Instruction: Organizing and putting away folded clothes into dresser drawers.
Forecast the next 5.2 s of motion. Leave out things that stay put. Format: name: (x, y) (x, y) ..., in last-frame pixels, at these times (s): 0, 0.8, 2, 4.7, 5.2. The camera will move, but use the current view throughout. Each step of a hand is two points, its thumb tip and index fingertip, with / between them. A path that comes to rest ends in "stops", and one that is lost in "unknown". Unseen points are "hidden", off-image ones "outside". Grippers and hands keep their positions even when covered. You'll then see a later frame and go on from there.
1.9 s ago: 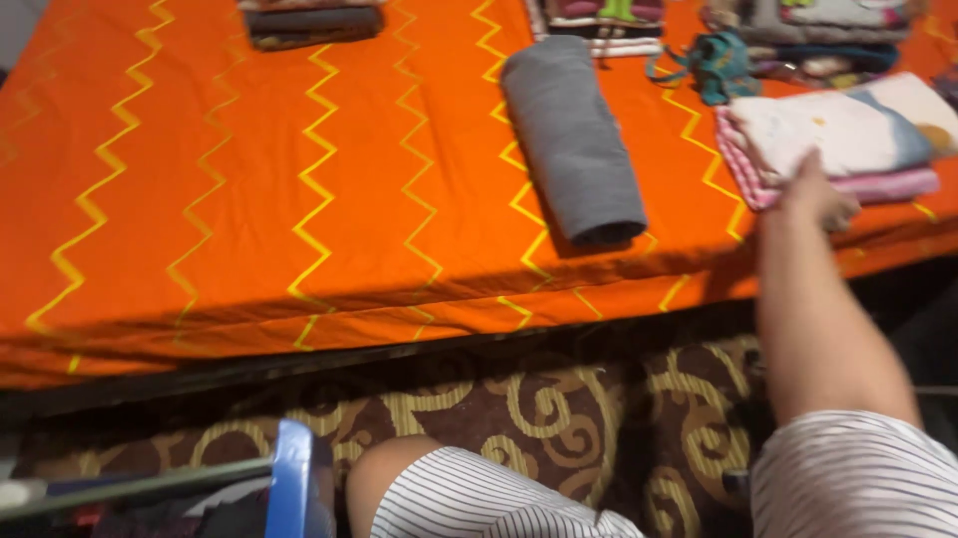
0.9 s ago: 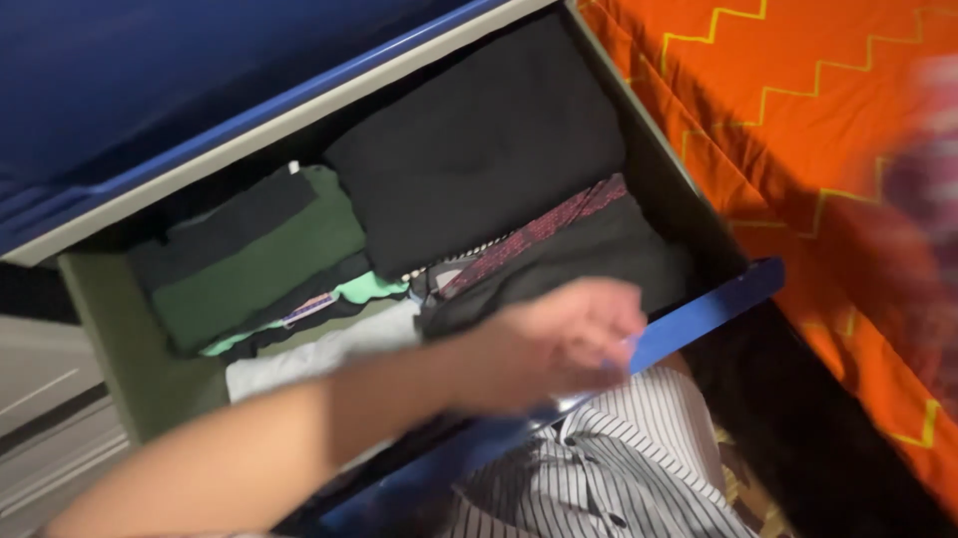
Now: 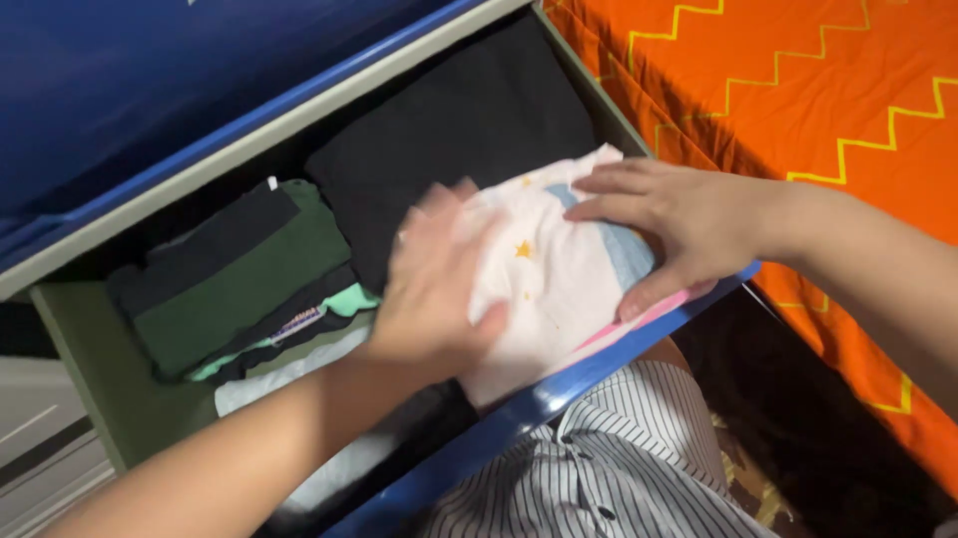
folded white and pink printed clothes: (557, 276) (537, 297) (525, 277) (532, 223) (532, 223)
blue plastic drawer: (501, 430) (501, 430) (501, 430) (462, 391) (458, 383)
left hand: (503, 301)/(474, 212) (525, 170)/(527, 116) (514, 283)/(519, 170) unknown
right hand: (622, 306)/(563, 202) (527, 309)/(491, 235) (588, 312)/(607, 182) (693, 256)/(683, 243) (479, 123)/(505, 72)

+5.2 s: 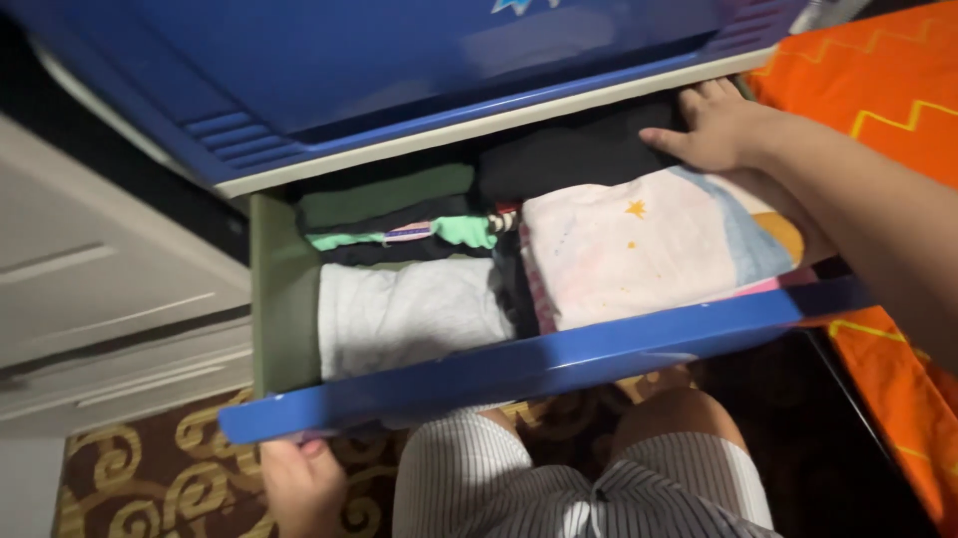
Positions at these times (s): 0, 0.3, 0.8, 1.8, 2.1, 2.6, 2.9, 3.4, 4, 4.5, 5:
blue plastic drawer: (554, 366) (553, 358) (519, 355) (519, 256) (521, 227) (524, 200) (575, 150) stops
blue plastic drawer: hidden hidden hidden hidden (521, 294) (521, 294) (509, 255) (524, 260) (588, 464) (614, 535) (629, 507)
left hand: (311, 430)/(299, 407) (316, 423)/(299, 392) (309, 434)/(300, 410) (297, 324)/(270, 301) (306, 290)/(279, 280) (315, 261)/(272, 287) (321, 272)/(300, 282) (346, 278)/(303, 289) (380, 504)/(324, 499) outside (574, 322)/(563, 327)
right hand: (646, 139)/(685, 98) (665, 155)/(697, 108) (665, 244)/(664, 154) (652, 257)/(644, 157) (638, 221)/(658, 135) (621, 179)/(723, 129) (708, 174)/(689, 175) (716, 188)/(693, 209) (839, 386)/(832, 392) (880, 452)/(882, 454) (591, 312)/(604, 265)

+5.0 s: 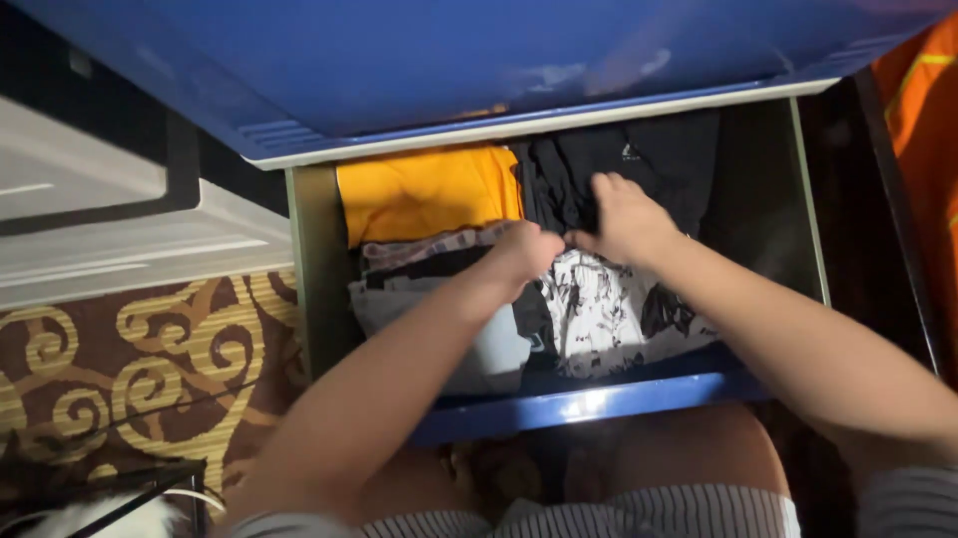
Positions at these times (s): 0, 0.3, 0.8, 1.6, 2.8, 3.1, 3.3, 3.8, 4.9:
black pleated skirt: hidden hidden (584, 185) (545, 283) (805, 18) outside outside outside outside
black shorts with small logo: (629, 172) (626, 188) (680, 240) (674, 371) stops
left hand: (560, 249)/(551, 253) (577, 239)/(528, 245) (580, 228)/(549, 218) (561, 299)/(568, 294) unknown
right hand: (580, 239)/(601, 187) (682, 172)/(684, 158) (703, 311)/(702, 275) (611, 324)/(594, 295) unknown

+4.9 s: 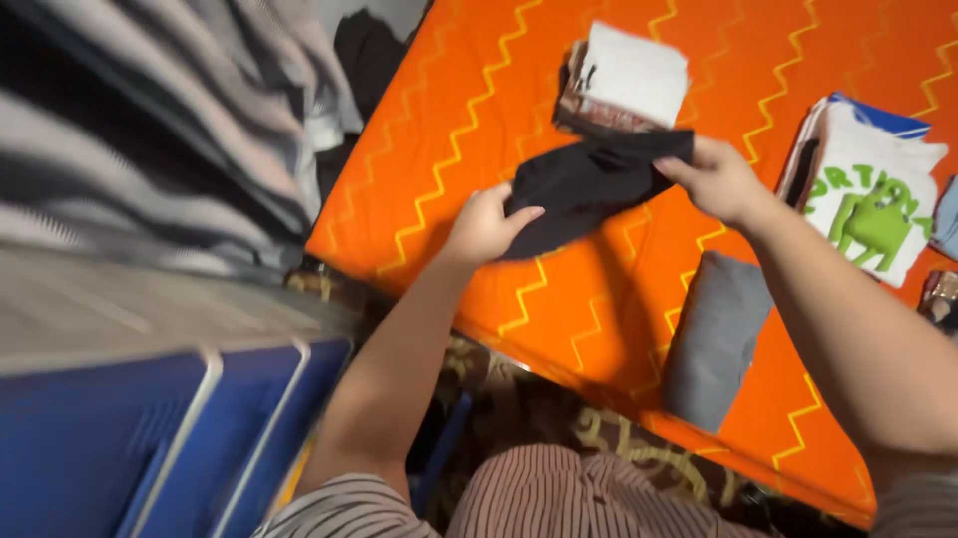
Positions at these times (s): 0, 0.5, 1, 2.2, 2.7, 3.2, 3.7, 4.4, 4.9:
black pleated skirt: (591, 187) (609, 276) (576, 271) (670, 84) (617, 85) (644, 54) (644, 54) hidden hidden
black shorts with small logo: (393, 423) (393, 423) (393, 423) (393, 423) (393, 423) (393, 423) (393, 423) (305, 341) (246, 353)
left hand: (538, 209)/(529, 188) (580, 164)/(588, 136) (536, 215)/(559, 206) (485, 265)/(473, 257) (482, 275)/(475, 270) (478, 299)/(471, 300) (461, 366)/(451, 370) (298, 427)/(290, 422) (273, 354)/(261, 380)
right hand: (659, 167)/(644, 157) (724, 159)/(710, 144) (664, 232)/(641, 217) (679, 24)/(663, 28) (636, 45)/(617, 49) (568, 201)/(567, 208) (559, 306)/(557, 303) (349, 341)/(331, 293) (302, 337)/(322, 321)

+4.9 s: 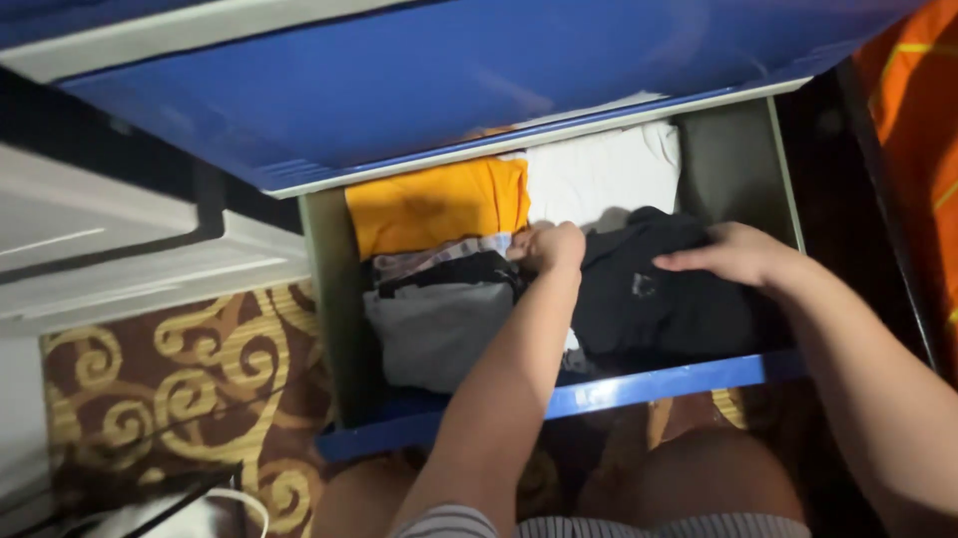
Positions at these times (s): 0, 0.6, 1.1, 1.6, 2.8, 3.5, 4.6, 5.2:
black shorts with small logo: (666, 291) (648, 349) (648, 349) (648, 349) (648, 349) (648, 349) (685, 313) (651, 284)
folded white garment: (602, 176) (591, 176) (630, 300) (774, 302) (584, 154) (573, 151) (600, 192) (600, 192)
left hand: (569, 222)/(532, 233) (615, 215)/(617, 219) (568, 285)/(506, 238) (648, 347)/(602, 286) (516, 158)/(511, 125) (520, 179)/(491, 154) (613, 235)/(646, 247) (572, 189)/(575, 186)
right hand: (662, 273)/(677, 260) (623, 263)/(659, 185) (713, 269)/(662, 257) (793, 395)/(750, 359) (661, 107)/(669, 64) (629, 198)/(628, 160) (712, 151)/(671, 181) (689, 197)/(680, 170)

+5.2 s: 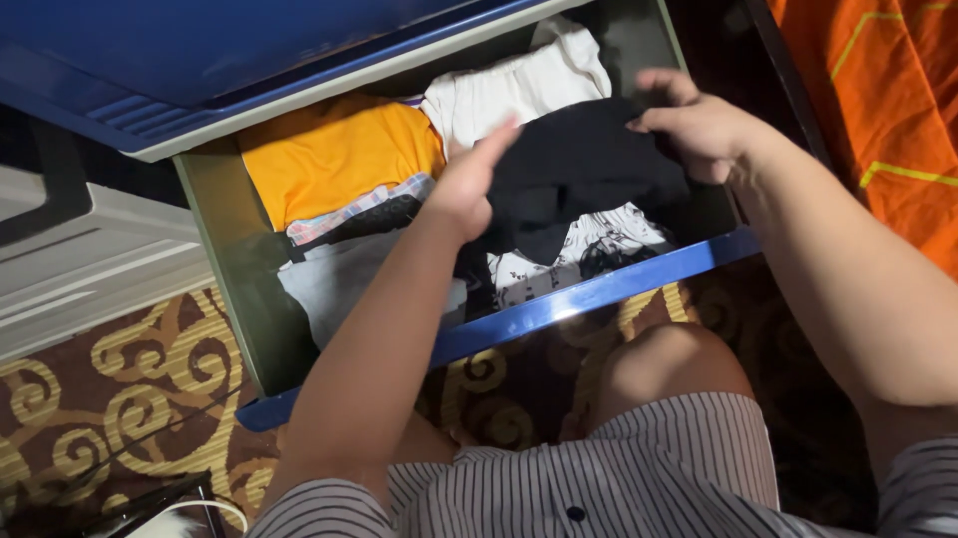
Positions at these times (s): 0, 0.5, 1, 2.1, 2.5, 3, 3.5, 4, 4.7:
black shorts with small logo: (576, 172) (577, 177) (566, 67) (542, 102) (546, 116) (539, 128) stops
black-and-white floral shorts: (584, 251) (584, 251) (584, 251) (584, 251) (584, 251) (578, 249) (576, 248) (565, 160) (526, 101)
left hand: (511, 123)/(520, 129) (528, 184)/(533, 155) (481, 97)/(493, 34) (495, 120)/(467, 113) (492, 146)/(461, 110) (553, 270)/(500, 243) (564, 270)/(568, 227) (497, 117)/(545, 126) (493, 74)/(452, 85)
right hand: (635, 123)/(624, 101) (656, 167)/(619, 121) unknown

